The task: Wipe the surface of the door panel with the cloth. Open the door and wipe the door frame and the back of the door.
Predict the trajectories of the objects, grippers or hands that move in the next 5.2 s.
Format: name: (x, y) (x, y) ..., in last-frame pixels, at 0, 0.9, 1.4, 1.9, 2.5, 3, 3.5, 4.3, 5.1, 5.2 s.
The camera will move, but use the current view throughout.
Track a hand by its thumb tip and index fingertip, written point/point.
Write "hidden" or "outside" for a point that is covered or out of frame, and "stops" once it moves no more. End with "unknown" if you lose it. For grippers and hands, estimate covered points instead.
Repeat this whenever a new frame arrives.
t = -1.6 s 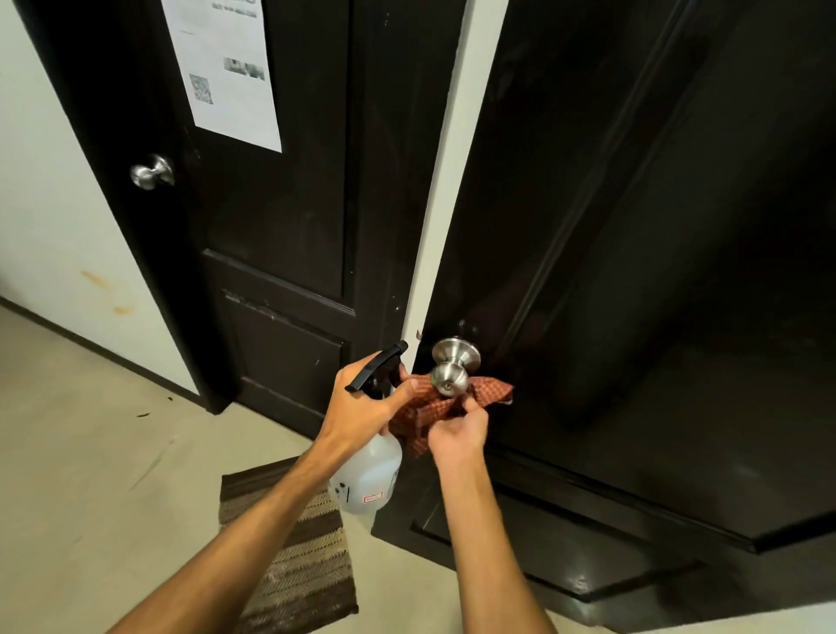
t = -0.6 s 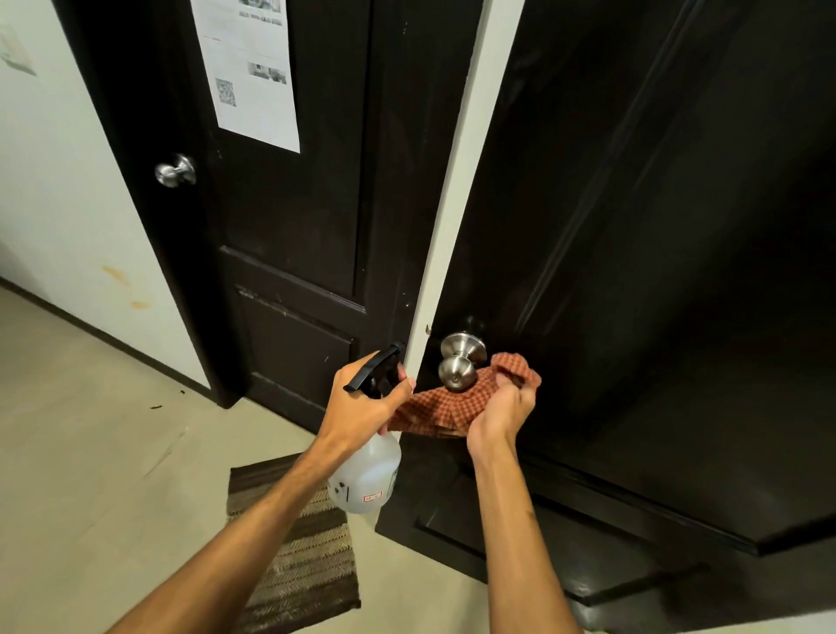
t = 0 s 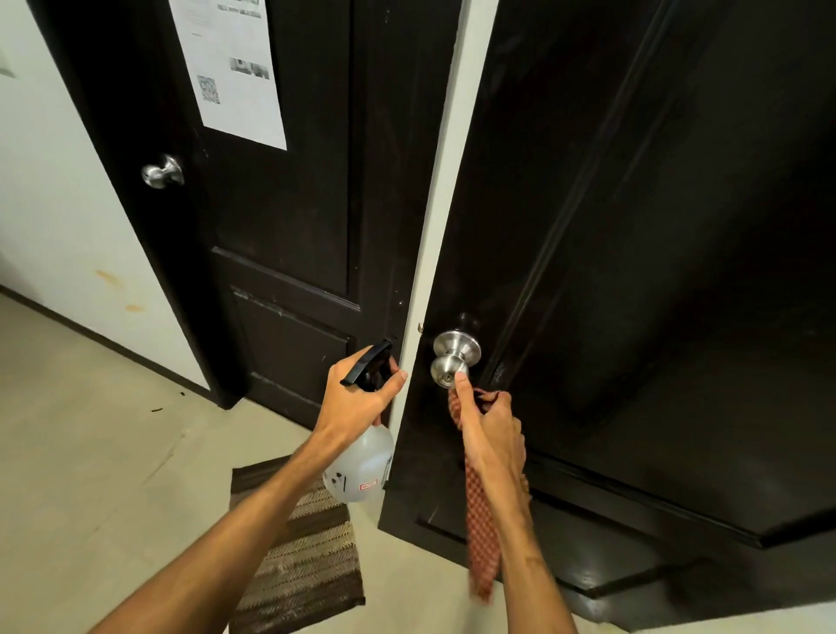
translucent spray bottle with black trigger: (361, 451) (323, 421) (261, 547) outside outside outside outside outside outside outside
red checkered cloth: (478, 503) (412, 445) outside outside outside hidden hidden hidden hidden hidden
dark paneled door with silver knob: (627, 314) (642, 325) (695, 455) outside outside outside outside stops
left hand: (402, 373)/(396, 372) (380, 363)/(374, 362) (346, 479)/(342, 470) outside outside outside outside outside outside outside
right hand: (463, 378)/(488, 396) (432, 369)/(431, 388) (434, 537)/(439, 555) outside unknown

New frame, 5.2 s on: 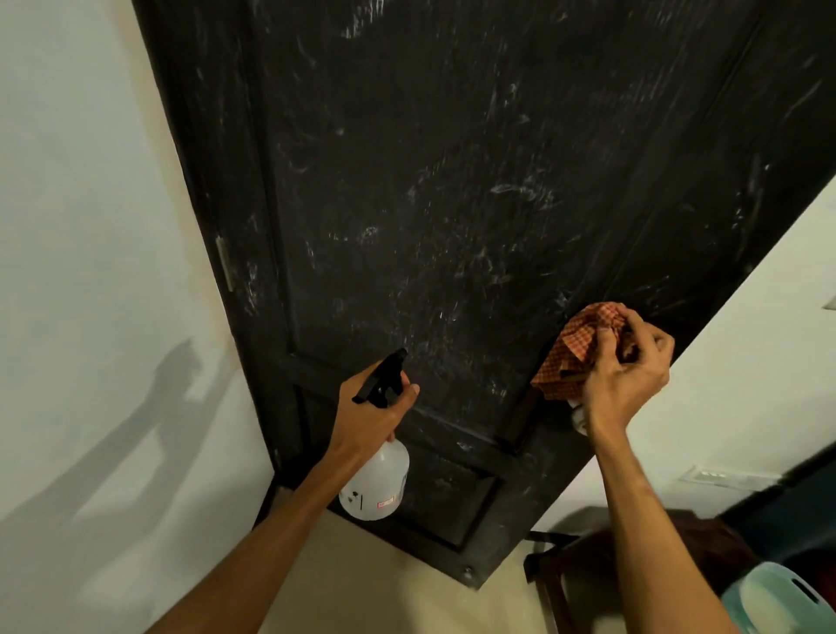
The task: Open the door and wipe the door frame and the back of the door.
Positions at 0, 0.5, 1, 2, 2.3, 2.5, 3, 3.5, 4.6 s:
translucent spray bottle with black trigger: (376, 468) (389, 461) (384, 497) (389, 524) (412, 510) (414, 504) (396, 505) (421, 517) (373, 491)
red checkered cloth: (580, 350) (585, 319) (521, 444) (505, 470) (546, 440) (483, 430) (508, 435) (534, 445) (467, 423)
left hand: (411, 387)/(405, 384) (418, 383)/(412, 383) (412, 418)/(407, 417) (420, 463)/(416, 460) (438, 460)/(434, 463) (437, 458)/(431, 459) (417, 459)/(410, 464) (448, 475)/(441, 477) (387, 444)/(382, 453)
right hand: (609, 328)/(623, 311) (607, 305)/(620, 290) (556, 430)/(532, 419) (522, 464)/(533, 452) (523, 446)/(552, 432) (479, 447)/(468, 418) (495, 449)/(505, 426) (517, 447)/(526, 428) (444, 430)/(442, 406)

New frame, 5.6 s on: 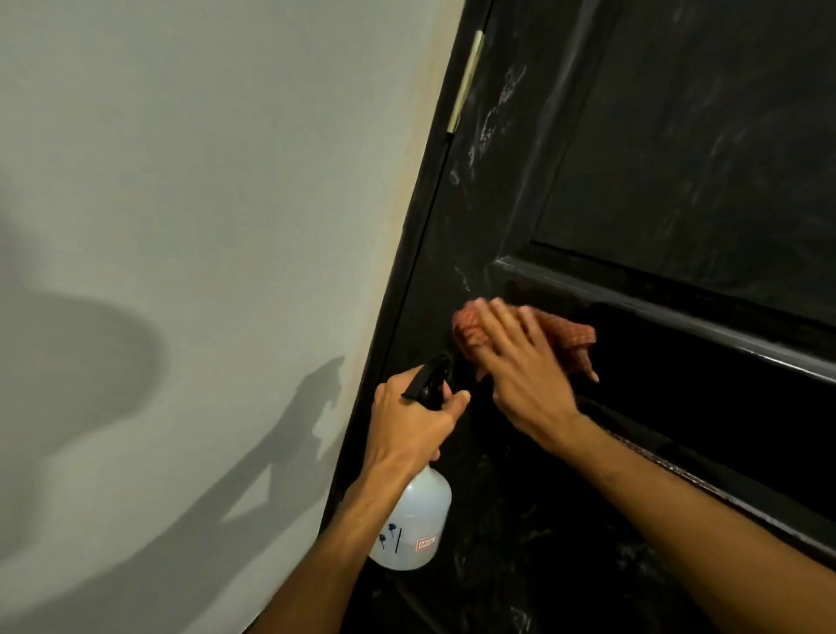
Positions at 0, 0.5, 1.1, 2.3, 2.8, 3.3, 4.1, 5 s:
translucent spray bottle with black trigger: (413, 503) (381, 460) (370, 488) outside outside outside outside outside
red checkered cloth: (522, 335) (475, 246) (447, 408) outside outside outside outside outside
left hand: (464, 391)/(447, 402) (421, 361)/(406, 368) (418, 384)/(406, 388) (713, 574)/(688, 575) outside outside outside outside
right hand: (503, 374)/(473, 323) (471, 289)/(448, 244) (439, 449)/(413, 419) outside outside outside outside outside

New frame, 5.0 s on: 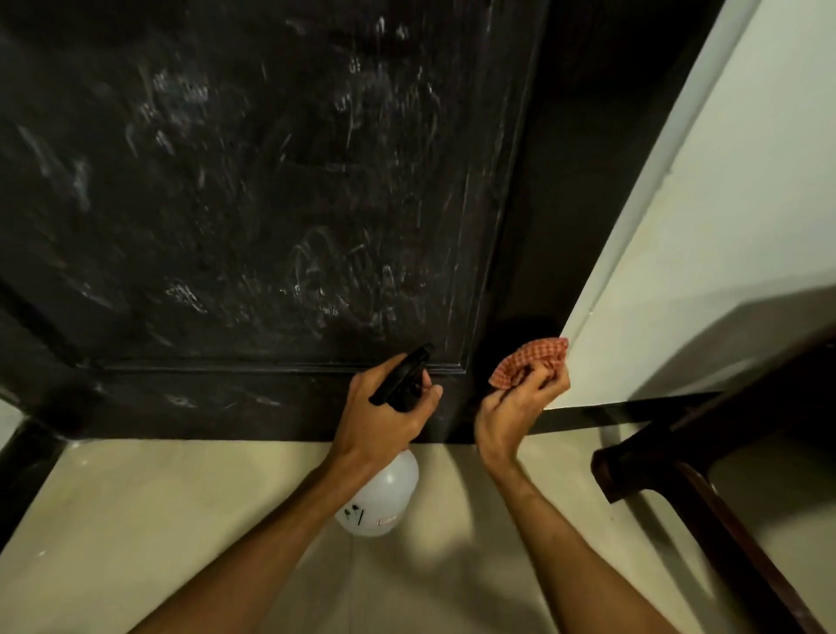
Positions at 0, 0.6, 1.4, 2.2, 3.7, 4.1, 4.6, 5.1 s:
translucent spray bottle with black trigger: (381, 484) (342, 514) (354, 519) (253, 555) (132, 581) (75, 582) (25, 579) (39, 573)
red checkered cloth: (528, 362) (449, 416) (479, 408) (419, 410) (214, 390) (162, 400) (87, 411) (40, 361)
left hand: (439, 386)/(428, 389) (398, 417)/(389, 418) (412, 426)/(403, 423) (303, 447)/(300, 432) (156, 463)/(146, 461) (91, 464)/(74, 476) (18, 465)/(13, 461) (37, 456)/(25, 457)
right hand: (503, 395)/(522, 363) (429, 434)/(457, 408) (455, 442)/(467, 403) (403, 436)/(417, 406) (233, 428)/(191, 415) (187, 436)/(147, 429) (93, 442)/(66, 432) (67, 406)/(24, 383)

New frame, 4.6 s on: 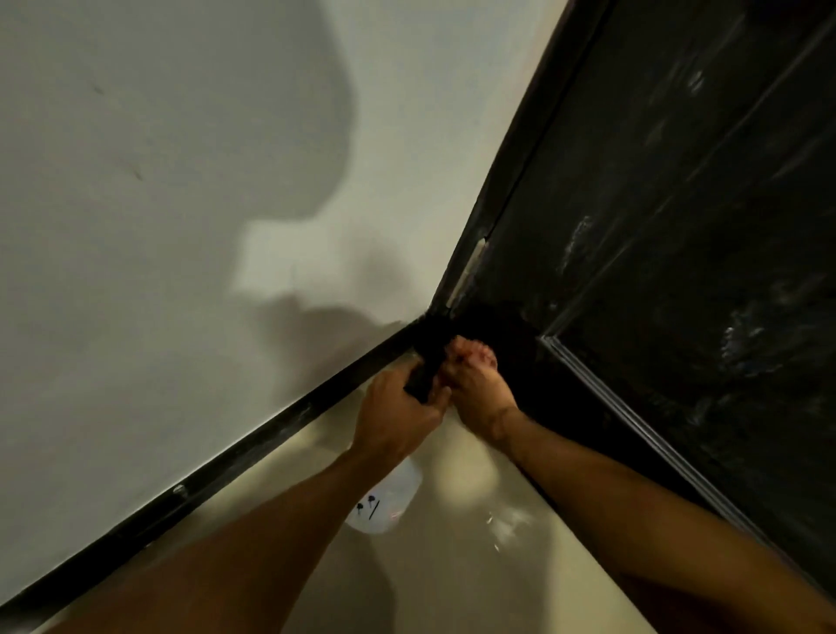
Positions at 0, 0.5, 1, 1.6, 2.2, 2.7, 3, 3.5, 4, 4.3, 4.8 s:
translucent spray bottle with black trigger: (387, 489) (406, 503) (462, 569) (497, 622) outside outside outside outside outside (528, 507) (426, 386)
red checkered cloth: (469, 354) (517, 307) (588, 427) (617, 540) (702, 539) outside outside outside (819, 615) (818, 442) (733, 70)
left hand: (446, 384)/(440, 372) (471, 395)/(463, 386) (548, 451)/(528, 441) (604, 517)/(564, 482) (666, 590)/(628, 539) (677, 624)/(669, 608) outside outside (694, 512)/(689, 521) (642, 359)/(618, 366) (524, 250)/(499, 254)
right hand: (454, 384)/(441, 354) (499, 360)/(485, 311) (586, 490)/(552, 436) (633, 585)/(610, 538) (685, 605)/(666, 533) outside/(704, 624) outside outside/(790, 630) outside/(776, 564) (746, 488)/(776, 397) (685, 171)/(676, 44)

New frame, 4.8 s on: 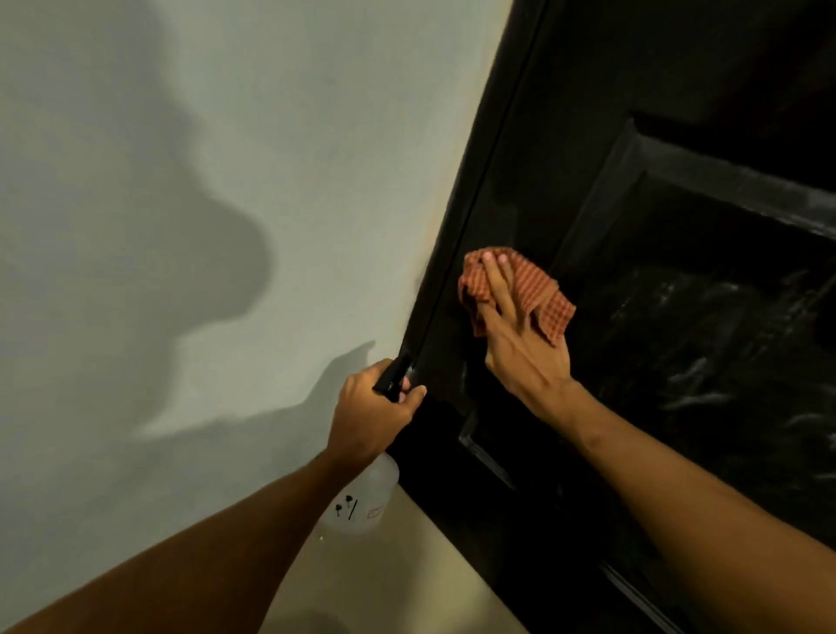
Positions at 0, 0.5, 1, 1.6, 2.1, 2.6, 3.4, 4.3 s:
translucent spray bottle with black trigger: (362, 486) (351, 460) (356, 480) (382, 465) (453, 301) (499, 253) outside outside
red checkered cloth: (515, 290) (489, 237) (434, 380) (472, 356) (598, 67) (714, 53) outside outside
left hand: (421, 389)/(404, 394) (402, 362)/(390, 368) (408, 385)/(399, 389) (443, 369)/(427, 369) (518, 179)/(507, 184) (591, 110)/(580, 113) outside outside
right hand: (505, 338)/(485, 278) (489, 273)/(467, 227) (433, 419)/(420, 367) (468, 388)/(450, 345) (573, 124)/(555, 61) (680, 129)/(660, 35) outside outside

